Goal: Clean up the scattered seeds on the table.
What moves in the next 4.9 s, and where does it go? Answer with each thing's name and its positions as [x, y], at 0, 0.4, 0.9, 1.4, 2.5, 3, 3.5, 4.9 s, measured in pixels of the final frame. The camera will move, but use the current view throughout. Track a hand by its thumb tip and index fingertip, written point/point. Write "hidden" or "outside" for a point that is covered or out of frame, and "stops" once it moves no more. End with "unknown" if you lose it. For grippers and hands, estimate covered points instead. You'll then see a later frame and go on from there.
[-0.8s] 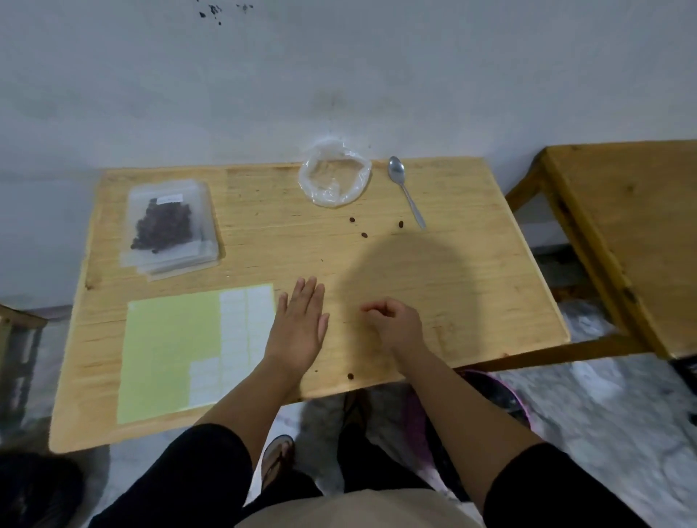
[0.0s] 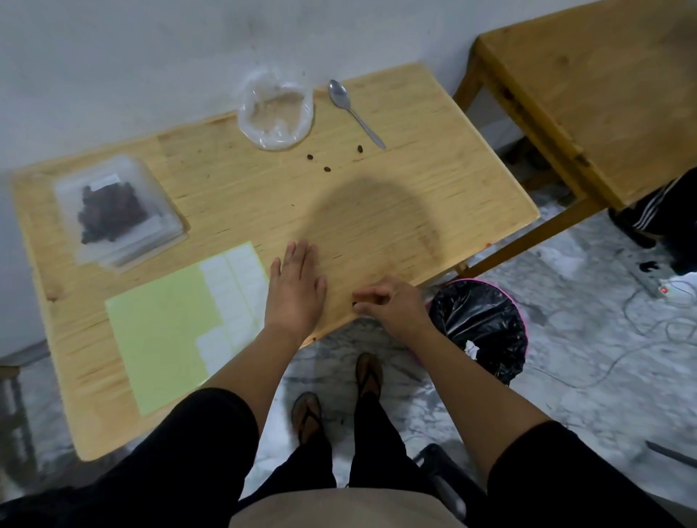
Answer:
left hand: [320, 273]/[309, 244] [321, 272]/[308, 244] [321, 273]/[308, 245] [319, 271]/[310, 245] [303, 179]/[282, 159] [300, 171]/[279, 152] [299, 173]/[280, 153] [324, 170]/[307, 150]
right hand: [354, 305]/[355, 290] [351, 299]/[354, 295] [347, 292]/[350, 290] [361, 262]/[356, 269] [326, 169]/[325, 166] [332, 173]/[331, 175] [337, 146]/[336, 144] [370, 151]/[363, 151]

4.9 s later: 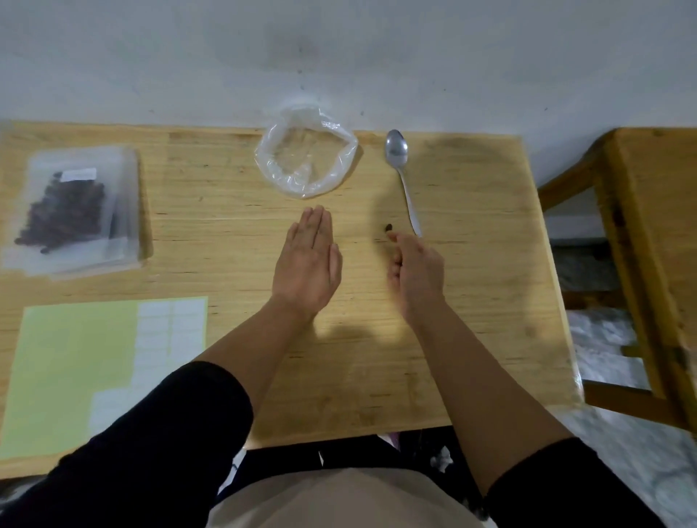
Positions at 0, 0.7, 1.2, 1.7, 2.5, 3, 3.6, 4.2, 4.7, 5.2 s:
clear plastic bag with rolled rim: [306, 153] [306, 153] [306, 153] [306, 153] [306, 153] [306, 153] [306, 153] [306, 153] [313, 156] [441, 220]
left hand: [330, 242]/[322, 208] [351, 241]/[351, 208] [354, 243]/[351, 209] [434, 351]/[451, 315] [482, 396]/[496, 364] [480, 371]/[490, 325] [265, 240]/[253, 197] [261, 216]/[252, 182] [259, 215]/[253, 182] [359, 288]/[366, 249]
right hand: [396, 241]/[385, 238] [385, 229]/[384, 234] [393, 263]/[390, 261] [474, 375]/[472, 370] [531, 489]/[546, 478] [527, 432]/[562, 404] [358, 266]/[376, 227] [292, 193]/[308, 164] [305, 196]/[314, 189] [415, 271]/[427, 267]

